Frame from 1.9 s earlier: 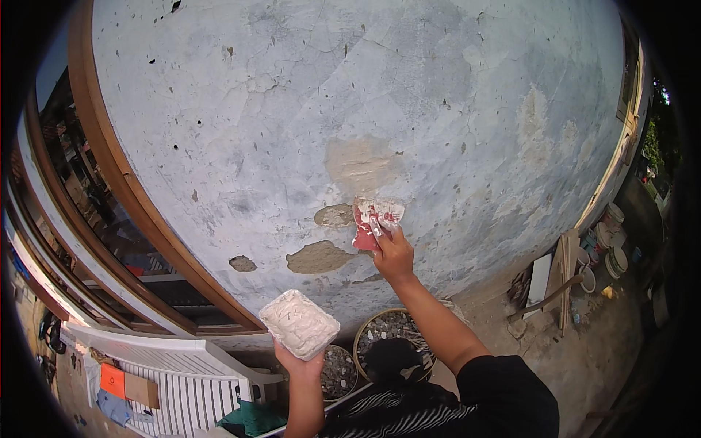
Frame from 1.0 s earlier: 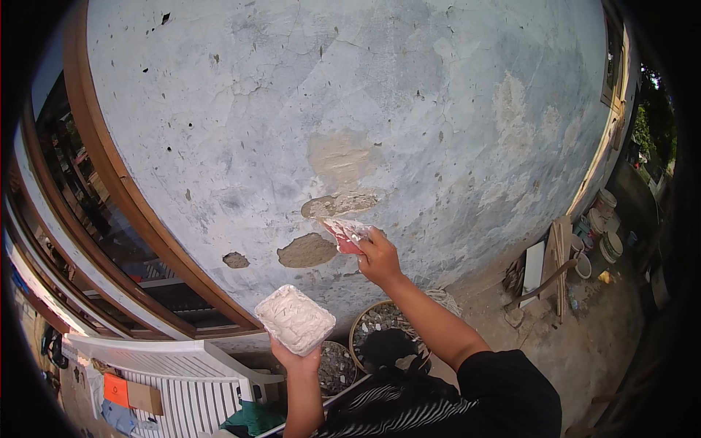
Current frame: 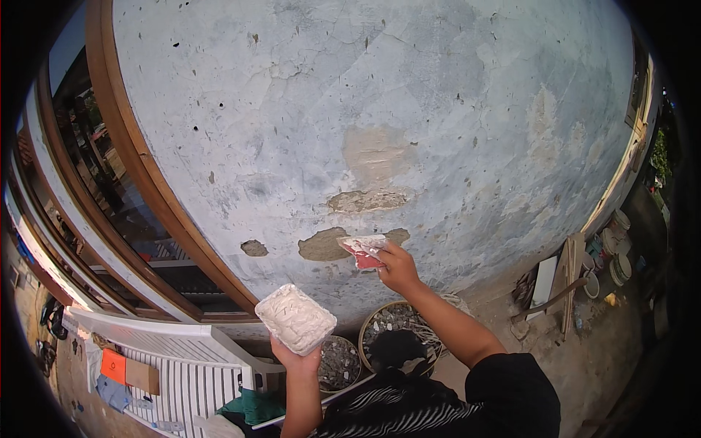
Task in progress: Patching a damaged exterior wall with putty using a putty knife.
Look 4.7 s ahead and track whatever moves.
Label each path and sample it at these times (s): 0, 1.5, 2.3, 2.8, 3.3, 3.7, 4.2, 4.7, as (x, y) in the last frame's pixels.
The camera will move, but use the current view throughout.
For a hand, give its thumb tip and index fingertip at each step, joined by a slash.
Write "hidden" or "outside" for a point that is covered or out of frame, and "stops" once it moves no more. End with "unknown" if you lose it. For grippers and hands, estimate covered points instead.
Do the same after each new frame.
red putty knife: (365, 251) (385, 264) (347, 289) (351, 277) (357, 269) (360, 274) (368, 271) (367, 270)
rectangular plastic tub of putty: (296, 320) (344, 317) (361, 326) (357, 329) (361, 330) (366, 331) (362, 327) (361, 326)
left hand: (273, 322)/(285, 302) (309, 312)/(335, 298) (329, 313)/(357, 306) (327, 316)/(356, 309) (330, 317)/(359, 311) (336, 318)/(363, 312) (329, 314)/(356, 306) (329, 315)/(353, 306)
right hand: (377, 261)/(375, 257) (399, 271)/(398, 256) (372, 276)/(361, 278) (373, 262)/(359, 265) (377, 255)/(360, 257) (380, 263)/(362, 264) (389, 260)/(371, 258) (387, 262)/(374, 259)

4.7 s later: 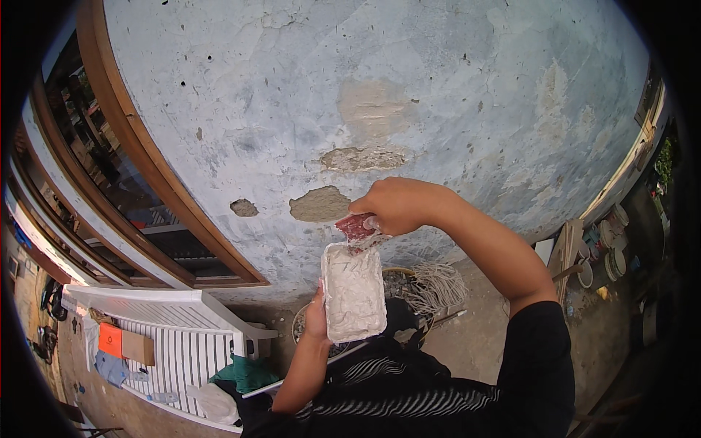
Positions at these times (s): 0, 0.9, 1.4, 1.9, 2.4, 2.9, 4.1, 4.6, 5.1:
red putty knife: (360, 231) (336, 254) (345, 260) (339, 265) (340, 260) (336, 266) (333, 274) (343, 259) (356, 275)
rectangular plastic tub of putty: (353, 291) (326, 269) (318, 270) (316, 267) (315, 269) hidden hidden (320, 267) (330, 271)
left hand: (320, 279)/(346, 270) (293, 271)/(316, 252) (288, 273)/(307, 251) (284, 273)/(305, 248) (281, 273)/(303, 249) unknown
right hand: (382, 223)/(368, 220) (365, 264)/(351, 256) (364, 263)/(355, 252) (360, 269)/(351, 259) (360, 266)/(351, 255) (356, 273)/(347, 264) (355, 277)/(346, 266) (362, 257)/(349, 250) (361, 273)/(348, 271)

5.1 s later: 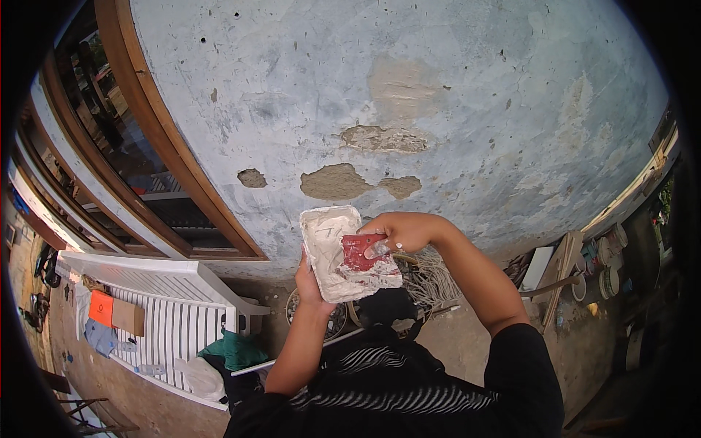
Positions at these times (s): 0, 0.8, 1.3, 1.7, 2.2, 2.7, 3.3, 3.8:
red putty knife: (366, 260) (367, 259) (385, 224) (363, 222) (326, 197) (328, 179) (336, 183) (353, 179)
rectangular plastic tub of putty: (337, 253) (325, 249) (313, 250) (294, 254) (256, 276) (262, 275) (270, 273) (287, 268)
left hand: (302, 245)/(330, 229) (298, 247)/(320, 233) (281, 253)/(300, 233) (265, 260)/(280, 239) (232, 289)/(241, 264) unknown
right hand: (372, 258)/(358, 254) (371, 248)/(357, 245) (397, 218)/(389, 209) (367, 228)/(366, 219) (320, 198)/(319, 193) (321, 173)/(321, 171) (340, 181)/(334, 176) (360, 183)/(354, 175)

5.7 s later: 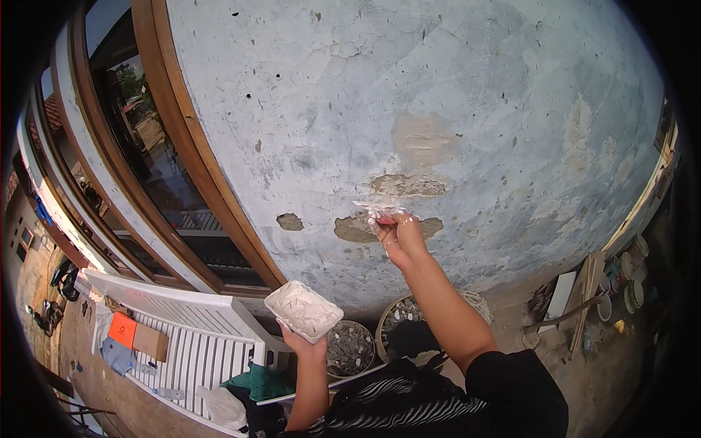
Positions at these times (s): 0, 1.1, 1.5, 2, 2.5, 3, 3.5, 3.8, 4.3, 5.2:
red putty knife: (383, 215) (374, 218) (390, 204) (383, 257) (396, 220) (370, 231) (380, 232) (368, 225) (360, 257) (363, 235)
rectangular plastic tub of putty: (303, 311) (309, 313) (317, 309) (313, 311) stops
left hand: (278, 317)/(289, 296) (281, 319)/(295, 298) (290, 314)/(303, 295) unknown
right hand: (389, 210)/(385, 208) (368, 215)/(367, 210) (393, 209)/(390, 203) (385, 261)/(380, 254) (398, 238)/(403, 224) (375, 251)/(371, 241) (388, 251)/(389, 242) (375, 240)/(373, 235) (368, 268)/(364, 261) (368, 248)/(366, 242)

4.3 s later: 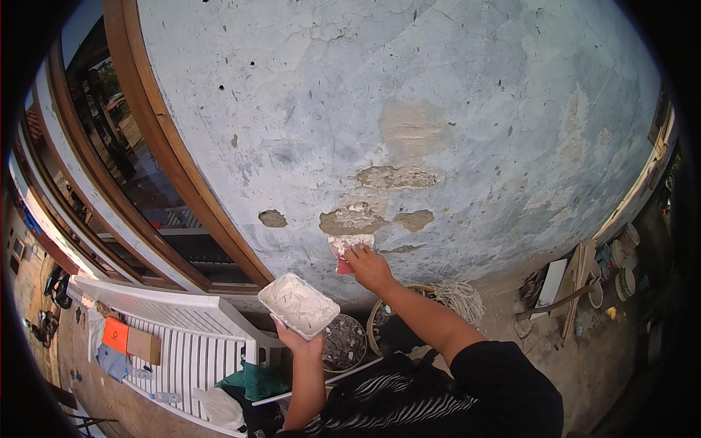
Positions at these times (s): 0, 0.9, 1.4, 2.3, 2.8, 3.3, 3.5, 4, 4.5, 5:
red putty knife: (348, 251) (350, 228) (355, 252) (352, 191) (369, 194) (354, 235) (352, 254) (359, 273) (344, 297) (346, 293)
rectangular plastic tub of putty: (299, 306) (298, 307) (299, 309) (307, 304) (312, 301) (315, 302) (322, 302) (330, 298) (334, 300) (335, 302)
right hand: (357, 262)/(352, 255) (356, 242)/(354, 236) (364, 265)/(360, 257) (378, 196)/(372, 187) (385, 203)/(387, 195) (363, 247)/(359, 239) (362, 264)/(360, 250) (374, 287)/(374, 264) (360, 310)/(357, 290) (354, 304)/(339, 283)

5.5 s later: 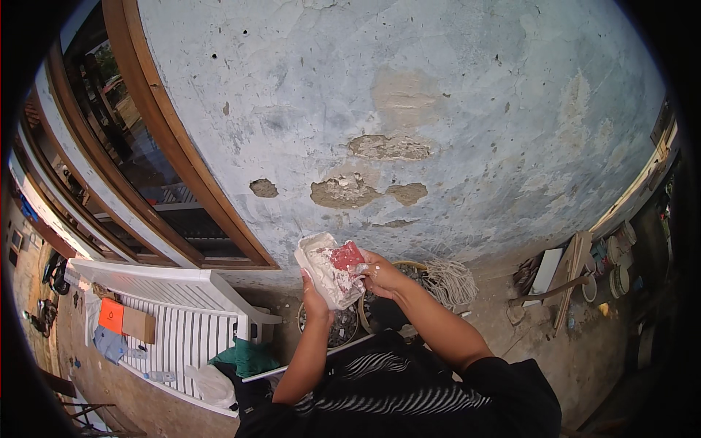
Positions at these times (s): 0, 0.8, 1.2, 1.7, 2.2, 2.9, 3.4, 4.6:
red putty knife: (342, 262) (357, 234) (339, 208) (338, 190) (342, 176) (348, 207) (347, 180) (327, 177)
rectangular plastic tub of putty: (329, 270) (308, 273) (295, 282) hidden hidden (295, 279) hidden (290, 287)
left hand: (301, 271)/(319, 257) (280, 278)/(297, 262) (267, 288)/(281, 271) unknown
right hand: (349, 267)/(337, 253) (360, 241)/(355, 231) (332, 209)/(332, 203) (332, 188)/(330, 183) (348, 178)/(343, 176) (342, 207)/(341, 201) (352, 176)/(346, 175) (329, 175)/(323, 175)

